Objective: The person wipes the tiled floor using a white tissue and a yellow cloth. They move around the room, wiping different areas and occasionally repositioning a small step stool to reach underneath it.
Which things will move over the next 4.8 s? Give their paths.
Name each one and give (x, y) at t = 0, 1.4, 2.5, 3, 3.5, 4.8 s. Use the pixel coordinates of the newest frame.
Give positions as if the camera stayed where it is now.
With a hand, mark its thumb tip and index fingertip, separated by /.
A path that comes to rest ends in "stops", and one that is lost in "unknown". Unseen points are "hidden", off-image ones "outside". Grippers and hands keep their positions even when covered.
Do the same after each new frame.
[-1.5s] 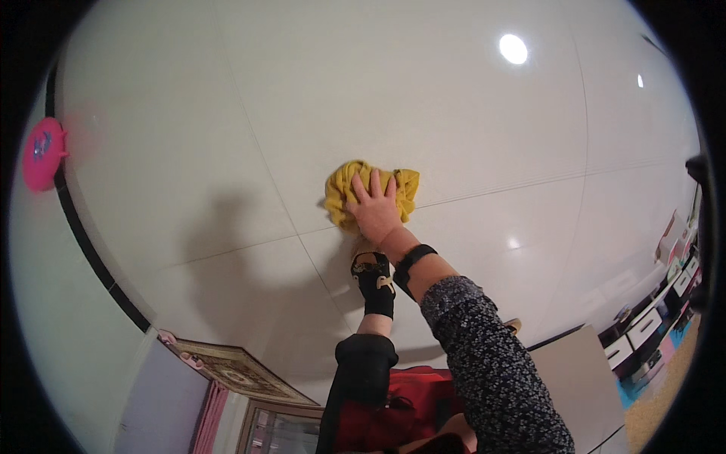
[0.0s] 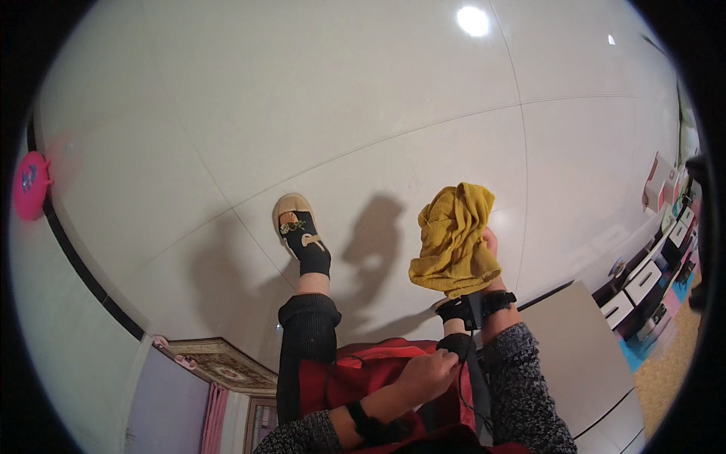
yellow cloth: (456, 239) (393, 376) outside hidden outside (183, 381)
white tissue: hidden (358, 418) outside hidden outside (599, 293)
left hand: (455, 369)/(450, 365) (384, 404)/(386, 383) unknown
right hand: (471, 235)/(464, 227) (399, 395)/(406, 362) outside unknown

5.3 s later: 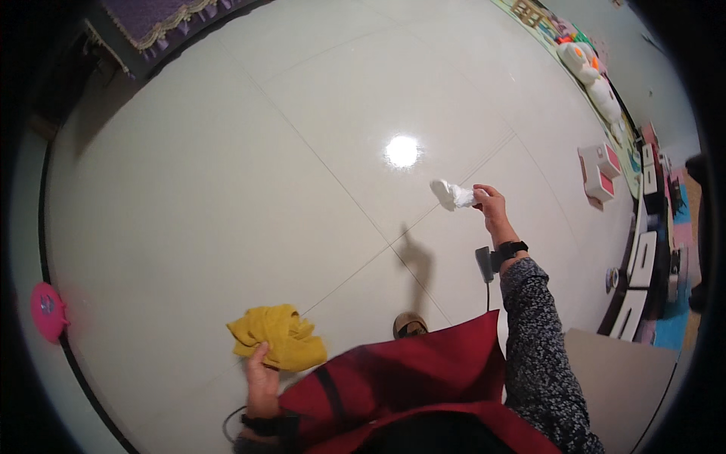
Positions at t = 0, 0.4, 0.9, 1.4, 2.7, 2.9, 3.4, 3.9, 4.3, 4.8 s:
yellow cloth: (277, 336) (266, 311) (261, 324) (263, 312) (248, 331) (251, 329) (259, 342) (278, 376) (268, 397) (267, 395)
white tissue: (454, 195) (433, 200) (451, 186) (365, 217) (341, 143) (310, 214) (367, 266) (396, 261) (341, 304) (395, 284)
left hand: (263, 342)/(266, 328) (250, 324)/(248, 308) (245, 332)/(243, 319) (243, 322)/(243, 312) (233, 343)/(229, 335) (237, 343)/(234, 334) (247, 358)/(242, 347) (264, 393)/(259, 381) (255, 416)/(250, 402) (254, 414)/(249, 398)
right hand: (475, 190)/(473, 184) (452, 203)/(453, 194) (438, 201)/(452, 187) (371, 247)/(370, 215) (331, 168)/(343, 143) (323, 242)/(315, 214) (381, 264)/(368, 260) (415, 270)/(404, 263) (351, 319)/(353, 314) (402, 301)/(396, 292)

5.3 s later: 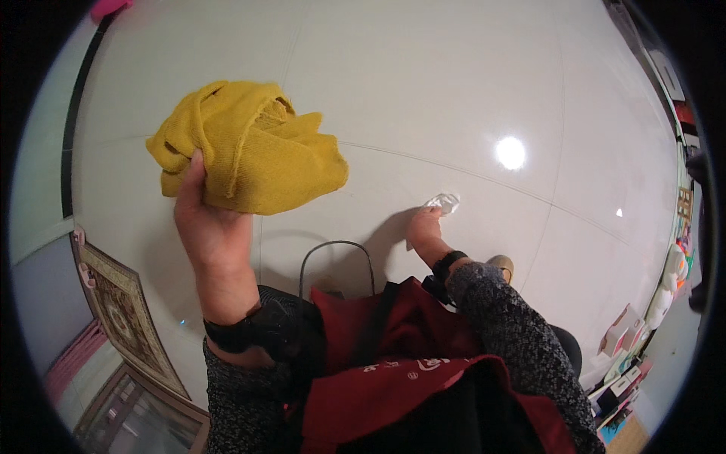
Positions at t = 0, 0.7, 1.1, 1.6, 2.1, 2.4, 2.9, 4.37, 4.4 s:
yellow cloth: (246, 145) (231, 166) (225, 166) (199, 185) (231, 150) (223, 161) (219, 157) (253, 153) (251, 154)
white tissue: (442, 205) (379, 173) (439, 161) (339, 141) (420, 201) (456, 122) (348, 185) (406, 202) (398, 202)
left hand: (187, 157)/(208, 125) (177, 187)/(192, 153) (176, 183)/(191, 153) (157, 200)/(167, 175) (183, 161)/(203, 135) (181, 173)/(194, 147) (183, 165)/(193, 144) (197, 158)/(215, 133) (197, 158)/(215, 133)
right hand: (415, 230)/(421, 221) (371, 200)/(379, 186) (432, 173)/(434, 166) (355, 169)/(350, 157) (434, 204)/(430, 201) (457, 131)/(459, 134) (362, 198)/(352, 191) (402, 234)/(399, 212) (397, 234)/(393, 211)

